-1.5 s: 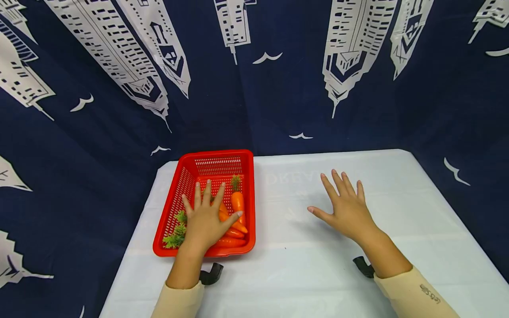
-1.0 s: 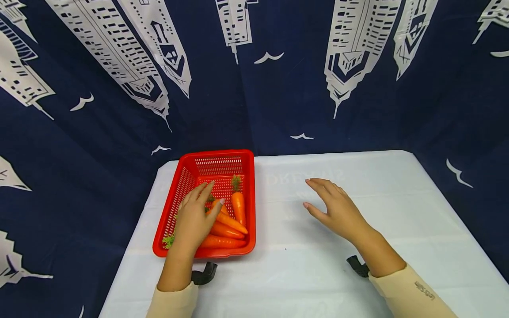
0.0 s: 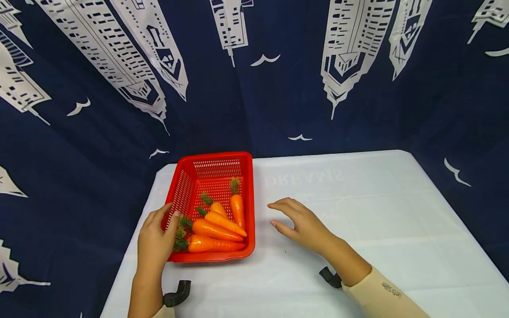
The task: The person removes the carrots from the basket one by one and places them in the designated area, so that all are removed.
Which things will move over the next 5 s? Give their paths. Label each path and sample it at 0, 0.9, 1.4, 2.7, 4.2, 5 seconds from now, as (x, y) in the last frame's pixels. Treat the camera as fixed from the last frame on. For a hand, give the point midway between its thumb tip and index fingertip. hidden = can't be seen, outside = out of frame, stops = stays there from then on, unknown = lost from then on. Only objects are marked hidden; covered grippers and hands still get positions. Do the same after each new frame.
deep orange toy carrot with spiky leaves: (212, 245) (212, 245) (212, 245) (209, 246) (210, 231) (222, 219)
left hand: (179, 208) (165, 228) (166, 234) (172, 242) stops
right hand: (275, 216) (248, 232) (231, 240) (215, 246) (216, 231) (230, 217)

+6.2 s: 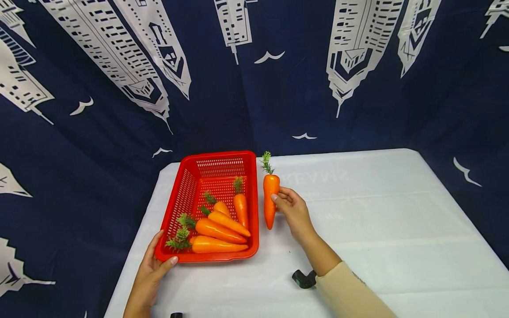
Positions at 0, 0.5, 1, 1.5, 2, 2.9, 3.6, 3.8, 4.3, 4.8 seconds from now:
right hand: (278, 192) (280, 189) (278, 190) (277, 193) (277, 193) (286, 191) (283, 186) (279, 185) (267, 190) (249, 203)

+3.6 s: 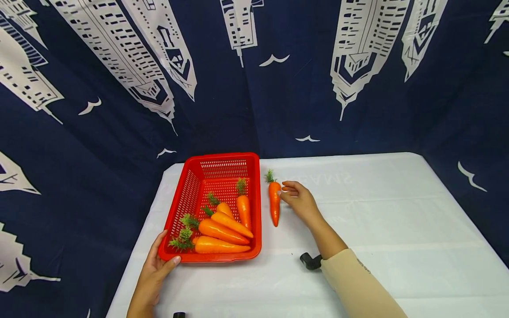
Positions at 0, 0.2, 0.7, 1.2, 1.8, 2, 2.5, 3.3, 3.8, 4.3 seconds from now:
orange toy carrot with long spiky leaves: (221, 232) (221, 232) (221, 232) (221, 232) (221, 232) (221, 232) (221, 232) (217, 231) (215, 232) (211, 238)
right hand: (286, 188) (282, 187) (270, 192) (252, 205) (232, 219) (229, 221) (221, 224) (219, 229) (220, 232) (216, 238)

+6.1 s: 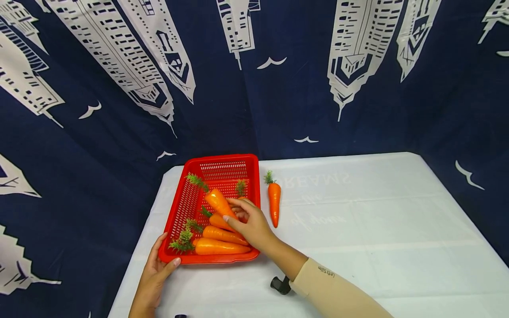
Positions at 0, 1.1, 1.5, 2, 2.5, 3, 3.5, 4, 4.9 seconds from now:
orange toy carrot with long spiky leaves: (222, 207) (247, 201) (254, 197) (268, 193) (276, 194) (282, 195) (285, 200) stops
right hand: (229, 209) (254, 200) (262, 194) (275, 191) (284, 190) (290, 192) (293, 195) stops

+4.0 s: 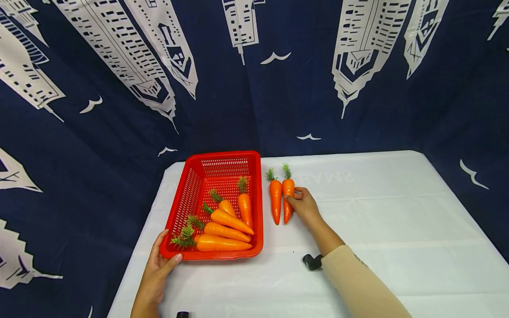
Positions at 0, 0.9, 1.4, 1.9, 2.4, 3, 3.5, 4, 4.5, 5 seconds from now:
right hand: (296, 192) (295, 195) (296, 195) (297, 192) (293, 188) (281, 190) (269, 197) (255, 205) (246, 208) (238, 209)

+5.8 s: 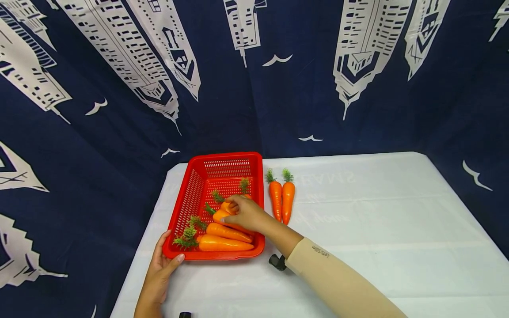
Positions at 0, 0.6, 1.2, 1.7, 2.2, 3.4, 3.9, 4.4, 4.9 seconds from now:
light orange toy carrot with broad leaves: (225, 219) (224, 218) (223, 224) (220, 222) (217, 216) (225, 197) (231, 192) (241, 191) (254, 190)
right hand: (228, 210) (226, 214) (226, 220) (226, 220) (224, 215) (232, 197) (238, 192) (250, 192) (262, 190)

